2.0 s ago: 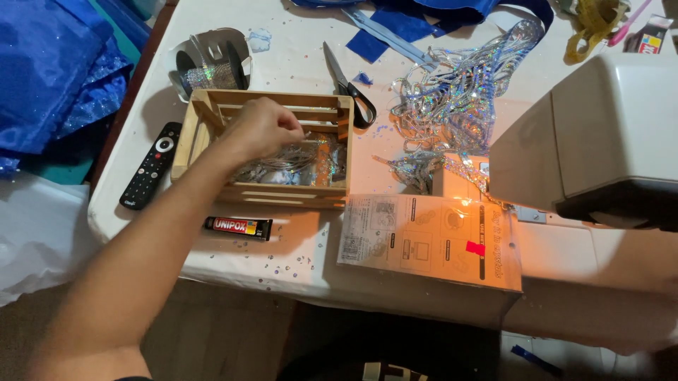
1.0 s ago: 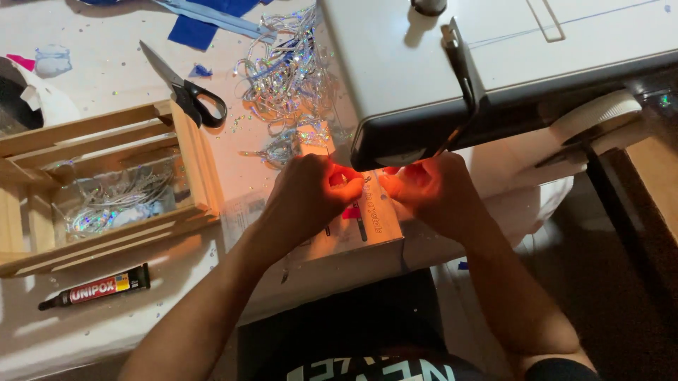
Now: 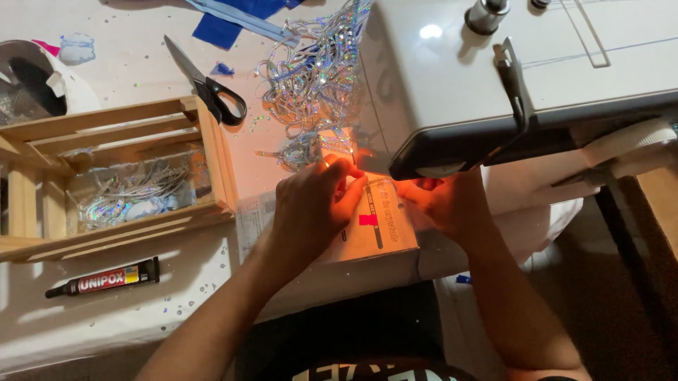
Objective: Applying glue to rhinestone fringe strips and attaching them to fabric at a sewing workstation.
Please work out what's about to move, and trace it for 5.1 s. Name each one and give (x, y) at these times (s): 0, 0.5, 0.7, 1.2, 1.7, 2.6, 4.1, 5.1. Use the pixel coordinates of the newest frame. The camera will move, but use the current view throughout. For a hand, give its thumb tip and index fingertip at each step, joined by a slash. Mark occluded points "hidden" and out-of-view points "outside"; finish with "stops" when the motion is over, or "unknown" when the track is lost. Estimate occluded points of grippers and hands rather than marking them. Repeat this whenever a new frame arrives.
silver sequin strip: (360, 182) (362, 183) (364, 185) (365, 185) (366, 184) (365, 183) (365, 181) (345, 199)
left hand: (363, 182)/(352, 179) (359, 190)/(366, 192) (360, 191)/(369, 192) (358, 191)/(366, 193) (359, 193)/(363, 193) (367, 194)/(366, 190) (369, 195)/(357, 199) (345, 230)/(365, 212)
right hand: (399, 186)/(417, 189) (398, 185)/(418, 191) (400, 186)/(420, 193) (399, 186)/(419, 191) (392, 188)/(415, 195) (404, 190)/(421, 195) (399, 189)/(404, 187) (423, 189)/(429, 188)

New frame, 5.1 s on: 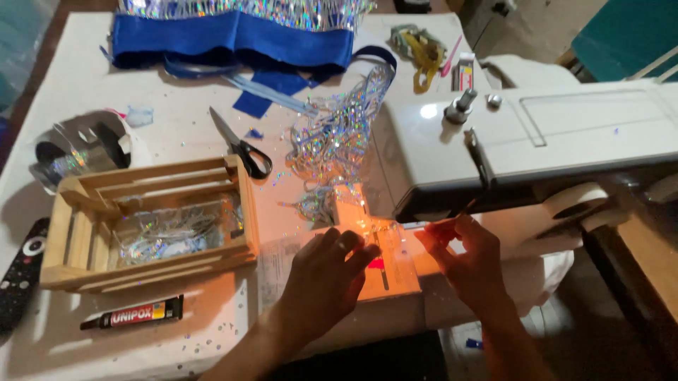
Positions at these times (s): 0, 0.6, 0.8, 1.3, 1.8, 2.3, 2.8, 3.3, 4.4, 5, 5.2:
silver sequin strip: (355, 243) (336, 250) stops
silver sequin strip: hidden hidden hidden hidden hidden hidden (214, 224) (174, 225) (309, 253) (362, 250) (362, 249)
left hand: (356, 269)/(373, 252) (217, 313)/(212, 320) (118, 303)/(88, 367) (94, 237)/(99, 234) (133, 228)/(147, 228) (199, 231)/(199, 227) (213, 227)/(212, 223) (178, 207)/(173, 207) (307, 240)/(308, 238) (392, 252)/(391, 245) (391, 246)/(390, 243)
right hand: (423, 236)/(427, 235) (518, 210)/(505, 256) (527, 215)/(515, 262) (486, 221)/(480, 230) (497, 227)/(494, 238) (486, 230)/(494, 252) (491, 232)/(492, 246) (489, 231)/(490, 245) (448, 242)/(447, 244) (400, 250)/(405, 250) (402, 244)/(418, 254)

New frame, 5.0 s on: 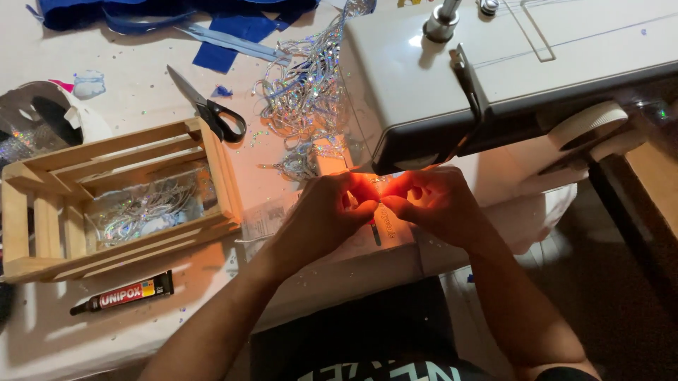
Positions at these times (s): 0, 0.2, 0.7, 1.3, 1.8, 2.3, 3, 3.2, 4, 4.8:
silver sequin strip: (344, 206) (346, 205) (340, 195) (339, 196) (339, 196) (339, 195) (349, 190) (340, 195) (330, 196) (330, 197)
left hand: (376, 205)/(376, 198) (374, 199)/(375, 196) (362, 203)/(367, 189) (360, 212)/(367, 193) (360, 208)/(364, 196) (357, 211)/(361, 205) (347, 200)/(343, 201) (315, 206)/(317, 203) (296, 217)/(296, 203) (246, 222)/(267, 201)
right hand: (386, 202)/(392, 201) (389, 196)/(408, 204) (392, 193)/(417, 196) (392, 192)/(418, 197) (394, 190)/(416, 197) (392, 195)/(388, 189) (386, 194)/(398, 193) (397, 199)/(396, 195) (399, 195)/(391, 195) (417, 189)/(416, 178)

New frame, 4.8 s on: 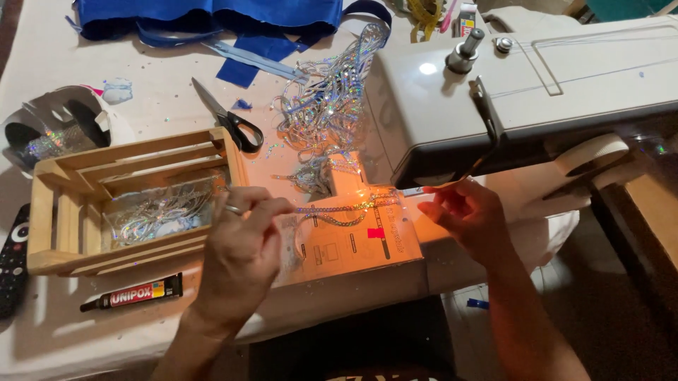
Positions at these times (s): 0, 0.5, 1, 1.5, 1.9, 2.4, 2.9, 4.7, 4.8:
silver sequin strip: hidden hidden hidden hidden hidden hidden hidden (126, 214) (147, 233)
left hand: (267, 226)/(289, 207) (173, 213)/(148, 255) (96, 204)/(100, 213) (121, 207)/(121, 210) (121, 212)/(120, 211) (127, 208)/(124, 212) (116, 209)/(113, 212) (129, 198)/(124, 193) (144, 217)/(140, 219)
right hand: (427, 205)/(426, 195) (448, 189)/(454, 216) (454, 191)/(463, 209) (415, 208)/(400, 205) (420, 202)/(404, 202) (420, 202)/(405, 203) (437, 197)/(434, 219) (497, 271)/(510, 299) (463, 277)/(464, 275)

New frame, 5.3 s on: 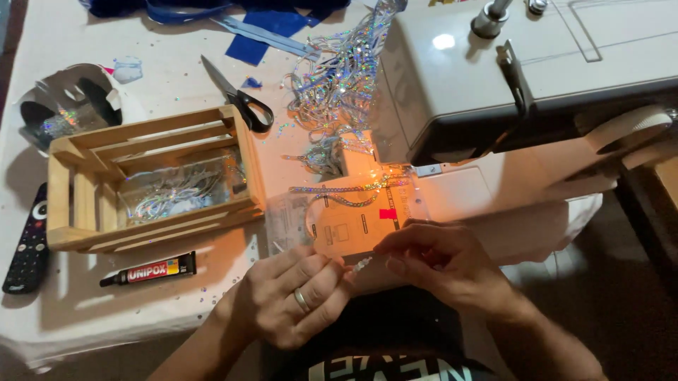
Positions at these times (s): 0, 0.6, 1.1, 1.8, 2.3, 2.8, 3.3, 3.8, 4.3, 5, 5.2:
silver sequin strip: (355, 267) (366, 261) (375, 247) (373, 201) (374, 200) (374, 200) (369, 200) (340, 206) (331, 205) (323, 206) (323, 206)
left hand: (344, 292)/(350, 280) (362, 279)/(365, 274) (380, 257)/(382, 251) (380, 207)/(381, 208) (381, 207)/(381, 205) (384, 208)/(377, 209) (370, 213)/(370, 210) (300, 212)/(293, 225) (213, 235)/(220, 222) (155, 186)/(164, 178) (178, 179)/(188, 177)
right hand: (389, 262)/(380, 252) (388, 261)/(387, 258) (412, 253)/(410, 249) (419, 204)/(427, 191) (418, 203)/(425, 191) (434, 207)/(433, 195) (428, 209)/(427, 196) (425, 206)/(425, 197) (446, 197)/(447, 189) (492, 177)/(500, 175) (523, 180)/(525, 206)

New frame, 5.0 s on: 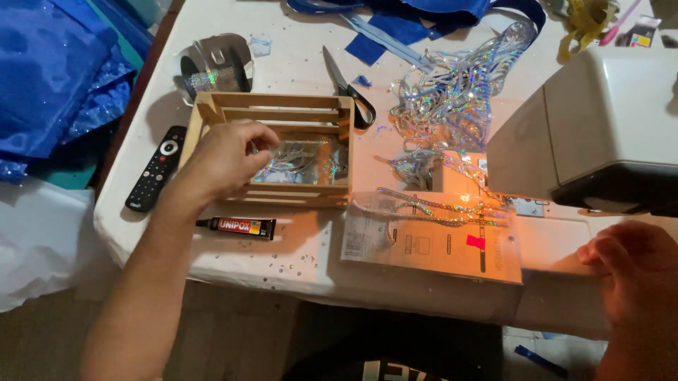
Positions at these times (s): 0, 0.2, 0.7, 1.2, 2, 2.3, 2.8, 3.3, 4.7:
silver sequin strip: hidden hidden (300, 163) (300, 158) (465, 245) (463, 243) (433, 229) stops
left hand: (271, 154)/(278, 149) (287, 153)/(294, 153) (302, 162)/(300, 159) (304, 141)/(302, 141) (487, 258)/(481, 255) (490, 247)/(487, 243) (478, 239)/(486, 238) (485, 242)/(481, 245) (494, 242)/(468, 250)
right hand: (599, 238)/(609, 237) (643, 251)/(635, 280) (633, 246)/(643, 278) (625, 262)/(644, 280) (518, 257)/(515, 250) (516, 251)/(516, 251) (500, 239)/(512, 242) (507, 244)/(518, 241) (508, 245)/(525, 256)

